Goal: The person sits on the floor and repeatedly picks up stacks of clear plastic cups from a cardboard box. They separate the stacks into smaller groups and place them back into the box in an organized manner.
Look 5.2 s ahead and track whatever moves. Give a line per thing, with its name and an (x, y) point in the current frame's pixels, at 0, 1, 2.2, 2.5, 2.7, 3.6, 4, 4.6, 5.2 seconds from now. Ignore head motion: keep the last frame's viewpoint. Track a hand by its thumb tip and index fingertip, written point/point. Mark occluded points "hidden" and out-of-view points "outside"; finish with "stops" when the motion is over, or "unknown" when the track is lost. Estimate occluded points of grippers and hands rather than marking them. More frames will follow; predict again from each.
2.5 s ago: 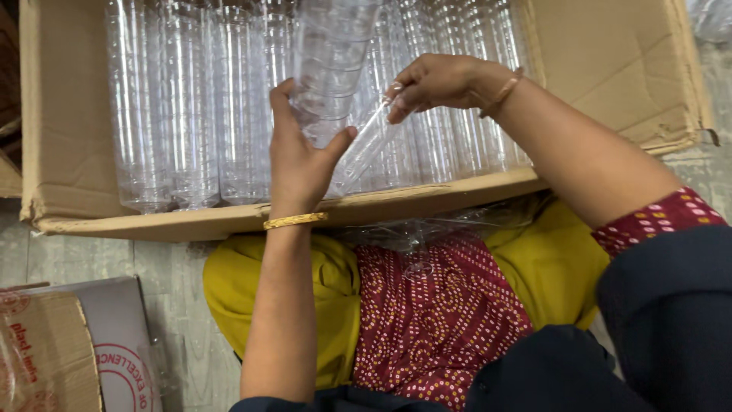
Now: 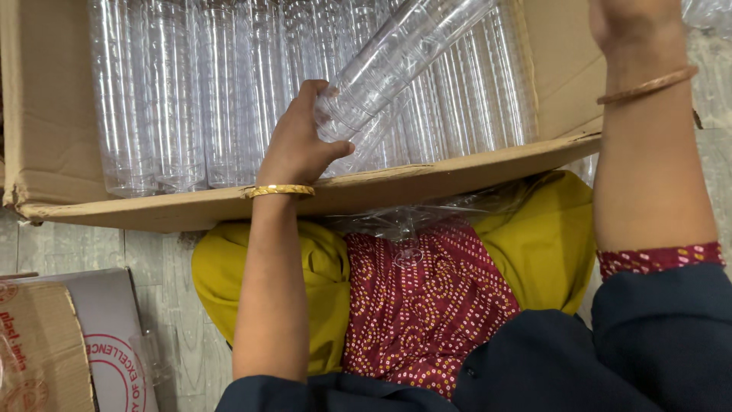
stack of clear plastic cups: (406, 57) (116, 101) stops
stack of clear plastic cups: (366, 140) (366, 140) (385, 107) (375, 77) (329, 89) (312, 40) (306, 48) (348, 84) (356, 84)
stack of clear plastic cups: hidden hidden hidden hidden hidden (412, 82) (445, 29) (427, 23) (400, 14)
left hand: (353, 148)/(326, 86) (136, 134)/(72, 106) (366, 156)/(338, 129) (374, 121)/(342, 60) (349, 108)/(315, 62) (345, 112)/(294, 64) (347, 104)/(295, 64) (359, 149)/(333, 101) (352, 154)/(329, 106)
right hand: outside (453, 101)/(452, 61) (453, 106)/(450, 71) (452, 111)/(447, 74) (450, 93)/(446, 59) (397, 117)/(427, 75) (457, 16)/(476, 17) unknown

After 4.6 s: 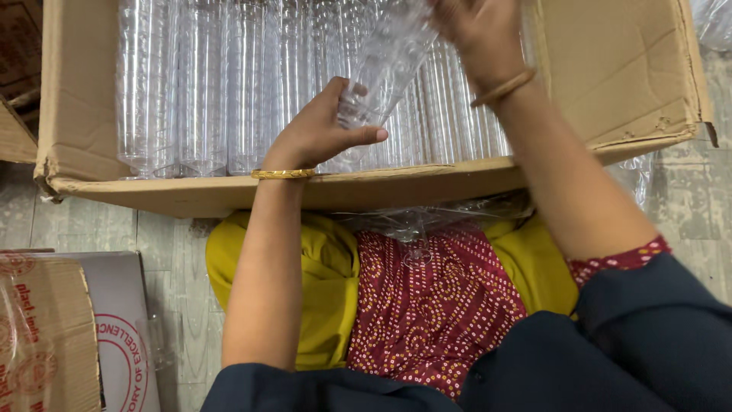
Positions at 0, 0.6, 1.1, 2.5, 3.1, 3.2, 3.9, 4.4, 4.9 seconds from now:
stack of clear plastic cups: (377, 74) (387, 74) (374, 62) (386, 31) (386, 45) (385, 48) (381, 50) (387, 44) (405, 30)
stack of clear plastic cups: (453, 24) (430, 11) (408, 8) hidden hidden hidden hidden hidden hidden
left hand: (380, 142)/(356, 95) (372, 147)/(352, 100) (370, 136)/(343, 92) (391, 105)/(341, 70) (388, 112)/(336, 74) (388, 112)/(336, 74) (386, 112)/(335, 75) (388, 114)/(335, 73) (391, 113)/(342, 70)

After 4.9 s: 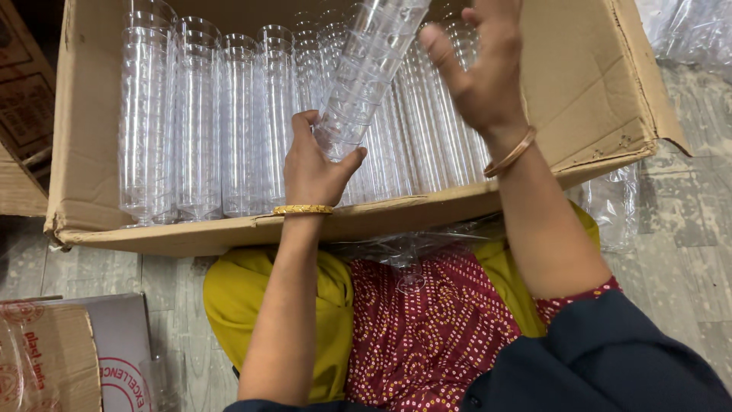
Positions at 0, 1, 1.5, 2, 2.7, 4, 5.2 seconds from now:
stack of clear plastic cups: (366, 78) (336, 114) (250, 96) (247, 112) stops
stack of clear plastic cups: hidden (465, 23) (487, 64) (459, 77) (386, 85) (370, 82) (397, 85)
left hand: (363, 150)/(316, 115) (292, 179)/(258, 124) (255, 152)/(203, 125) (267, 154)/(228, 158) (399, 178)/(353, 109) (360, 160)/(313, 121) (360, 169)/(315, 128)
right hand: (427, 34)/(445, 8) (486, 9)/outside (417, 115)/(476, 58) (409, 149)/(455, 85) (390, 161)/(393, 103) (361, 173)/(357, 123) (399, 128)/(429, 71)

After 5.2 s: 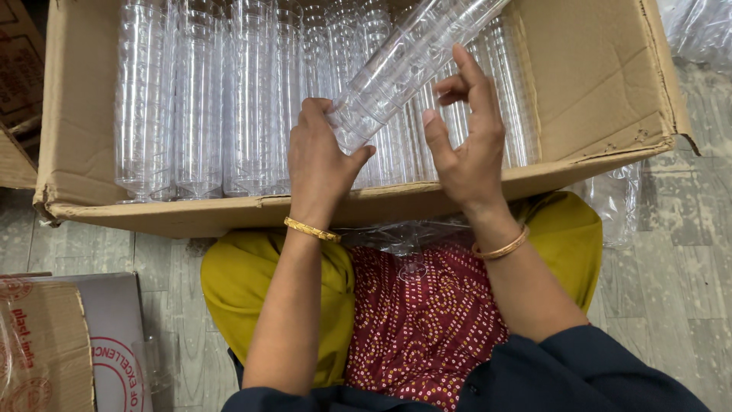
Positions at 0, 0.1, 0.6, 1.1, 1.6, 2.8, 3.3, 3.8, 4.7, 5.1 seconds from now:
stack of clear plastic cups: (412, 66) (413, 66) (433, 70) (244, 75) (203, 93) stops
left hand: (372, 152)/(328, 107) (372, 152)/(329, 108) (373, 152)/(334, 105) (295, 105)/(235, 101) (263, 116)/(235, 80) (351, 109)/(343, 88) (353, 100)/(347, 79) stops
right hand: (423, 108)/(457, 48) (430, 103)/(460, 52) (528, 52)/outside (490, 95)/(488, 78) (486, 97)/(483, 82) (443, 141)/(461, 141) (416, 160)/(440, 154) (494, 93)/(517, 93) (484, 85)/(513, 91) (487, 79)/(514, 87)

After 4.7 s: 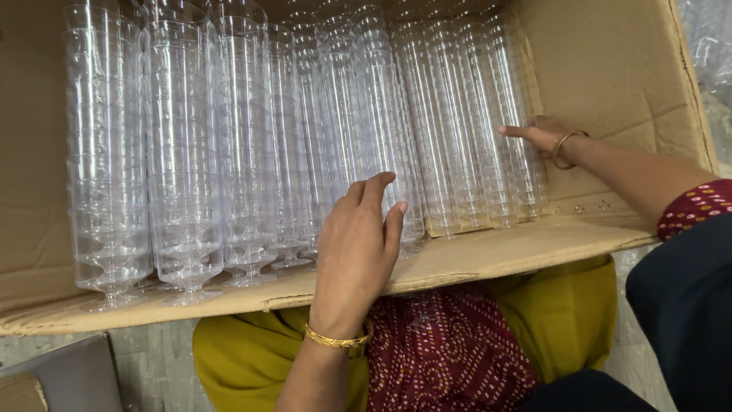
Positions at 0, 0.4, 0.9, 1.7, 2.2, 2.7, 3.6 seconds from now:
stack of clear plastic cups: (517, 114) (515, 115) (490, 105) (474, 134) (389, 168) (392, 190) (385, 181)
left hand: (401, 203)/(386, 173) (400, 202)/(384, 172) (403, 196)/(387, 168) (422, 203)/(391, 179) (432, 231)/(388, 182) (408, 216)/(363, 166) (431, 238)/(373, 198)
right hand: (502, 130)/(527, 131) (504, 123)/(527, 125) (498, 107)/(503, 114) (467, 108)/(483, 79) (426, 200)/(413, 118) (407, 291)/(416, 170) (419, 266)/(421, 197)

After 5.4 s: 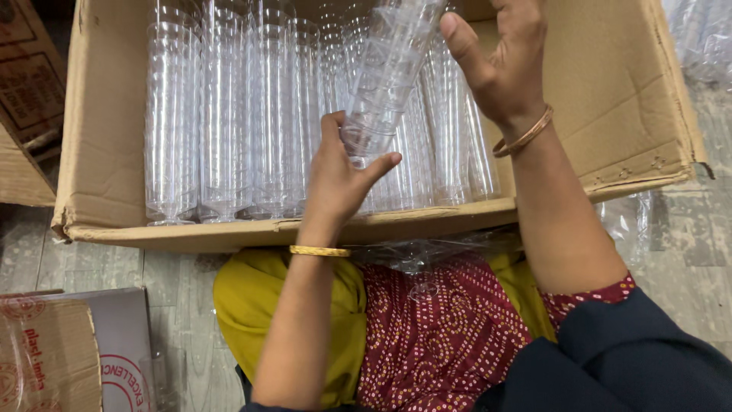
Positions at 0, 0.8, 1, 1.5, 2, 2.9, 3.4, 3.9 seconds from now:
stack of clear plastic cups: (389, 74) (405, 78) (428, 83) (413, 98) (349, 97) (321, 112) stops
short stack of clear plastic cups: hidden hidden hidden (571, 13) (568, 62) (513, 96) (507, 81) (486, 80)
left hand: (400, 156)/(350, 119) (358, 178)/(324, 126) (361, 182)/(334, 126) (371, 182)/(338, 128) (371, 136)/(325, 134) (330, 114)/(284, 86) unknown
right hand: (449, 22)/outside (533, 24)/outside outside outside (510, 95)/(566, 53) (478, 133)/(520, 73) (464, 140)/(502, 77) (452, 139)/(481, 93)

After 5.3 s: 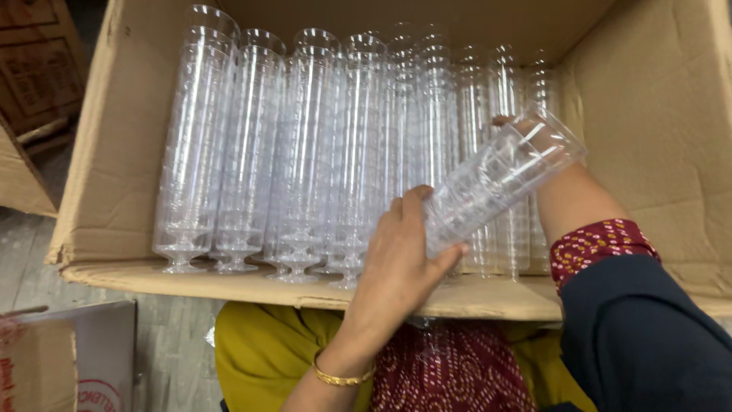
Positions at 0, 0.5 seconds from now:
short stack of clear plastic cups: (498, 181) (475, 182)
stack of clear plastic cups: (509, 160) (555, 146)
left hand: (464, 250)/(423, 191) (463, 265)/(415, 209)
right hand: (488, 137)/(497, 141) (605, 76)/(606, 78)

